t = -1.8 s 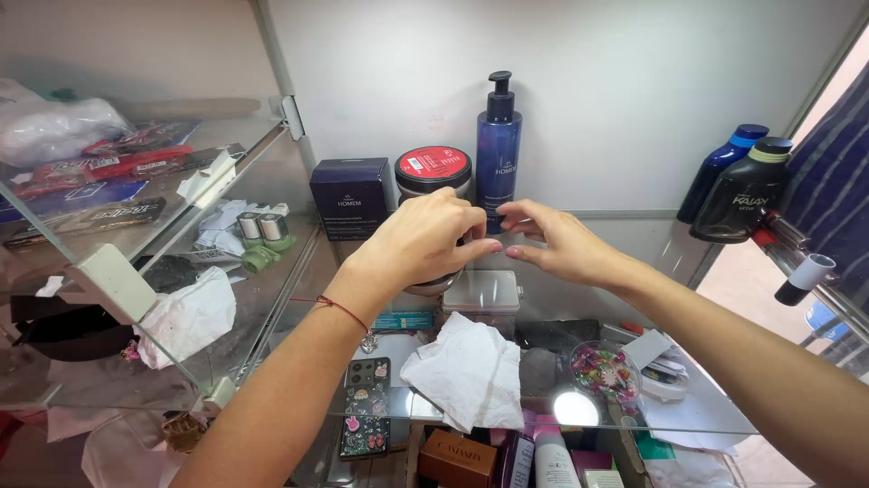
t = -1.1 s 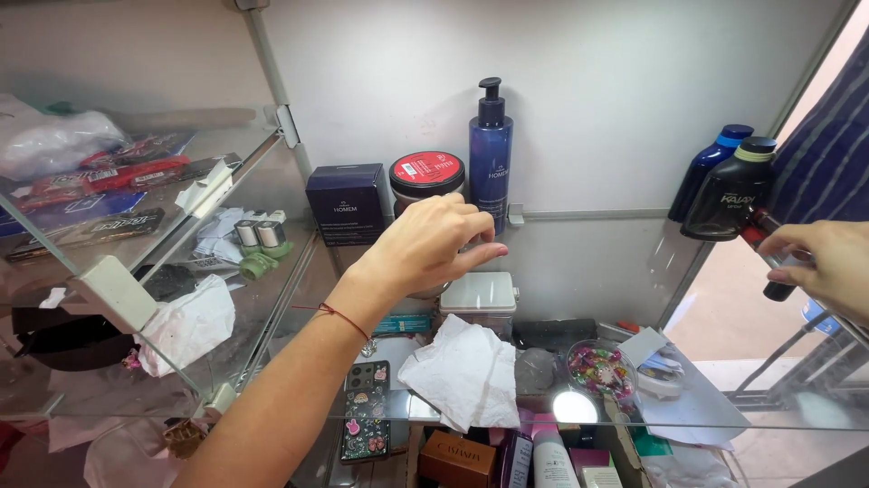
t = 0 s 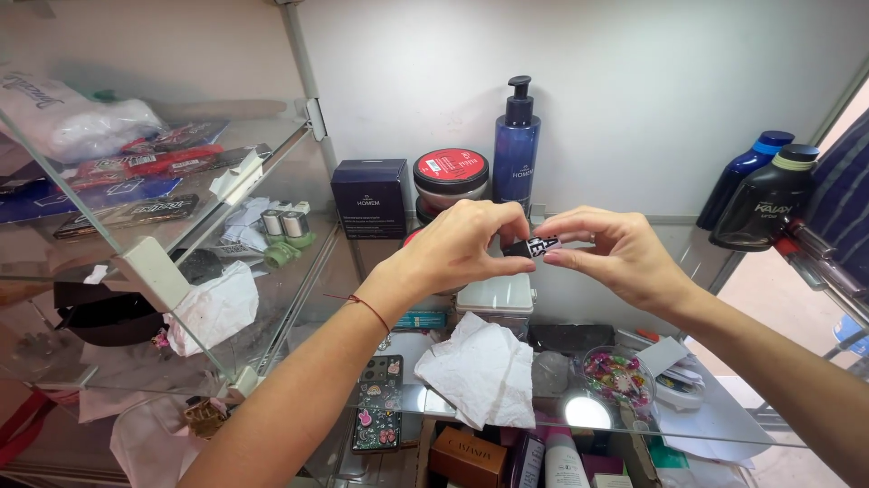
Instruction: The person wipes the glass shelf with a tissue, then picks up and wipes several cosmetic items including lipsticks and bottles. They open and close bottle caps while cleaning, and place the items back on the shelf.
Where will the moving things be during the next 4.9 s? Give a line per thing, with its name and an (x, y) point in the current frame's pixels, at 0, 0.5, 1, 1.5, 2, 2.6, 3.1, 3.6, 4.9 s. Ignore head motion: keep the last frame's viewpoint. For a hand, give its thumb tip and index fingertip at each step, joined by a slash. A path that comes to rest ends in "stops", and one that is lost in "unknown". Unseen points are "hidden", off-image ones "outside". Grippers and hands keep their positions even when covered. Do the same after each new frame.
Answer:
dark red lip gloss with silver cap: (819, 251) (819, 251) (819, 251) (819, 251) (819, 251) hidden hidden (569, 220) (551, 227)
left hand: (529, 266)/(527, 241) (530, 261)/(538, 236) (521, 218)/(531, 224) (533, 227)/(516, 239) (532, 233)/(511, 243) (535, 237)/(499, 247) (534, 233)/(516, 244) (539, 288)/(524, 234) (518, 248)/(524, 233)
right hand: (549, 259)/(539, 230) (551, 255)/(542, 227) outside (620, 455)/(604, 438) outside (807, 244)/(794, 250) (796, 206)/(782, 208) (591, 223)/(581, 207) (585, 226)/(581, 210)

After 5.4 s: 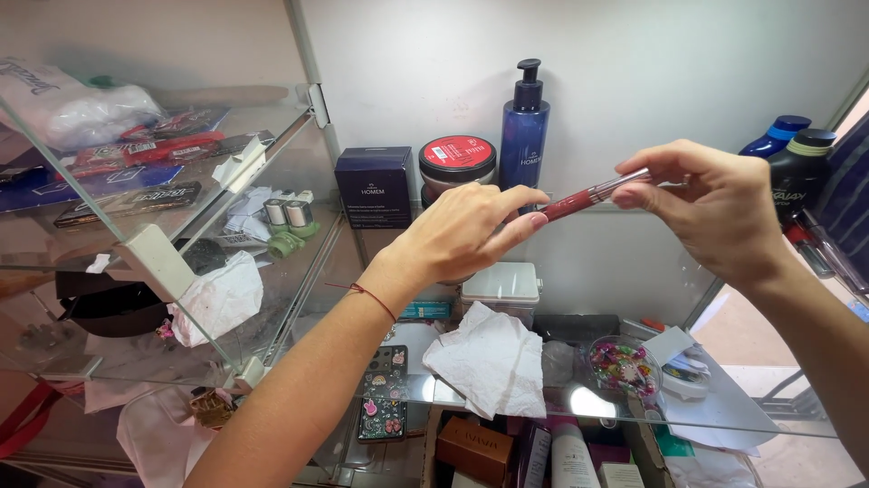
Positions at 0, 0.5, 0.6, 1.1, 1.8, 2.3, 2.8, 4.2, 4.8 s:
bright red lip gloss with silver cap: (815, 255) (815, 255) (815, 255) (815, 255) (815, 255) (804, 244) (785, 300) (558, 223) (568, 213)
left hand: (539, 223)/(546, 203) (540, 226)/(544, 202) (541, 227)/(542, 208) (542, 230)/(543, 212) (540, 229)/(540, 219) (546, 231)/(539, 230) (545, 234)/(533, 233) (524, 242)/(529, 225) (522, 233)/(530, 215)

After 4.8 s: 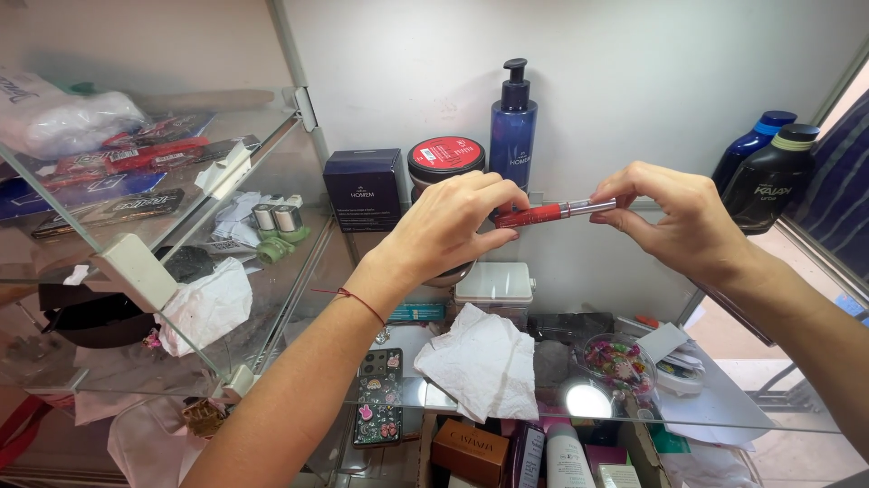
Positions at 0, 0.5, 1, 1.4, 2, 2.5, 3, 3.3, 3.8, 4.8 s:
bright red lip gloss with silver cap: (554, 211) (554, 212) (560, 208) (558, 206) (547, 230) (577, 202) (617, 372) hidden hidden hidden
metallic mauve mascara tube: (740, 314) (740, 314) (740, 314) (740, 314) (740, 314) (740, 314) (740, 314) (740, 314) (740, 314) (693, 290)
left hand: (510, 232)/(518, 213) (512, 231)/(515, 215) (522, 241)/(525, 206) (520, 226)/(520, 210) (543, 237)/(533, 237) (538, 220)/(521, 234) (512, 215)/(489, 229) (513, 220)/(489, 232) (517, 215)/(502, 232) (515, 221)/(494, 234)
right hand: (594, 219)/(598, 204) (594, 221)/(597, 203) (603, 203)/(602, 197) (599, 211)/(595, 194) (578, 237)/(578, 213) (616, 204)/(615, 179) (665, 350)/(652, 341) outside/(508, 467) (501, 438)/(484, 409) (656, 283)/(714, 283)

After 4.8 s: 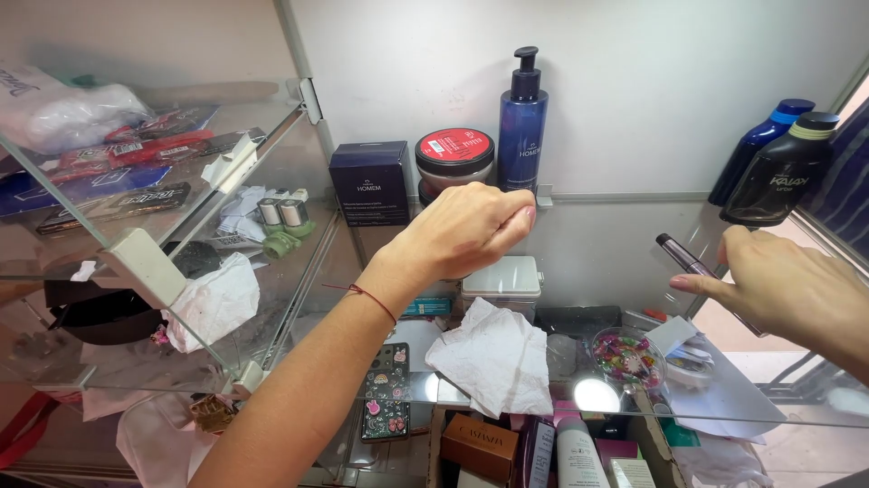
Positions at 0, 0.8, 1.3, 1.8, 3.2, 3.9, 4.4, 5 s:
metallic mauve mascara tube: (709, 283) (580, 228) (588, 222) (589, 218) (582, 213) (601, 200) hidden hidden
left hand: (527, 214)/(504, 228) (554, 269)/(520, 242) (537, 240)/(532, 221) (546, 250)/(546, 213) (543, 224)/(530, 219) (544, 225)/(521, 220) (541, 210)/(498, 225) (538, 204)/(500, 228)
right hand: (669, 277)/(728, 277) (595, 238)/(609, 219) (602, 242)/(605, 218) (604, 232)/(604, 211) (605, 230)/(600, 207) (631, 199)/(632, 185) unknown

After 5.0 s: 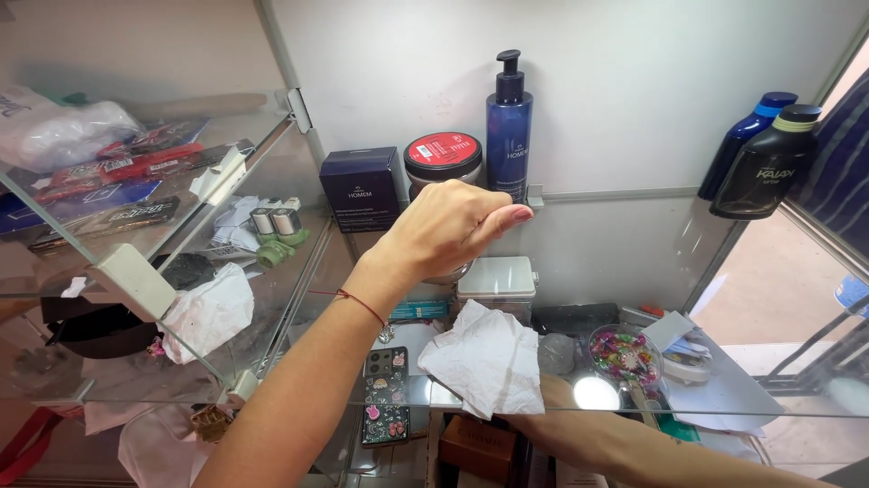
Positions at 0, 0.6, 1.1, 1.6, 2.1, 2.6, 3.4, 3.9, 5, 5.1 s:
black Kaiak bottle: (766, 165) (766, 165) (764, 164) (720, 175) (591, 189) (548, 191) (530, 141) stops
blue Kaiak bottle: (735, 144) (735, 144) (735, 144) (735, 144) (735, 144) (735, 144) (735, 144) (746, 153) (584, 201) (573, 203)
left hand: (521, 205)/(486, 229) (521, 211)/(476, 230) (525, 212)/(481, 239) (524, 213)/(479, 238) (521, 210)/(496, 236) (521, 208)/(496, 236) (530, 217)/(526, 228) (527, 219)/(496, 240) (524, 214)/(515, 234) (523, 214)/(513, 236)
right hand: (524, 441)/(479, 410) (635, 268)/(642, 242) (723, 156)/(829, 97) (685, 174)/(755, 134) (592, 199)/(590, 163) (560, 217)/(550, 204) (565, 196)/(554, 183) (729, 114)/(778, 81) (581, 216)/(574, 160) (574, 227)/(565, 175)

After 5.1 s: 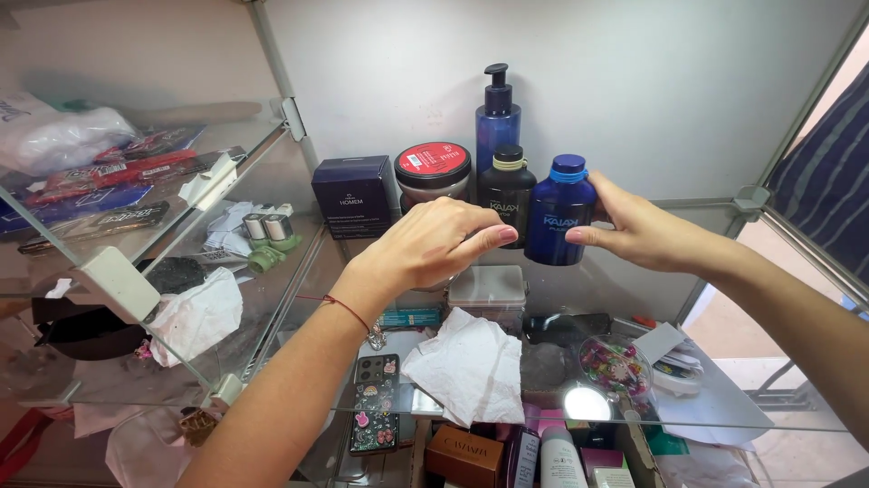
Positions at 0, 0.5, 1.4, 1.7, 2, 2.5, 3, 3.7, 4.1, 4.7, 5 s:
blue Kaiak bottle: (559, 214) (517, 213) (507, 212) stops
white tissue: (466, 367) (466, 367) (487, 363) (642, 353) (797, 294) (598, 260) (705, 277) (687, 223) (605, 234) (752, 265) (644, 243)
left hand: (509, 225)/(502, 246) (513, 229)/(504, 245) (512, 228)/(480, 249) (512, 232)/(475, 253) (512, 235)/(473, 254) (514, 228)/(490, 255) (515, 237)/(477, 257) (523, 236)/(490, 258) (520, 233)/(489, 257) (524, 245)/(485, 262) (521, 240)/(479, 261)
right hand: (562, 238)/(555, 187) (532, 253)/(548, 262) (504, 472)/(446, 372) (639, 440)/(598, 334) (733, 313)/(759, 285) (554, 299)/(576, 250) (665, 309)/(677, 267) (605, 211)/(671, 206) (551, 263)/(583, 227) (683, 279)/(718, 240) (591, 277)/(621, 226)

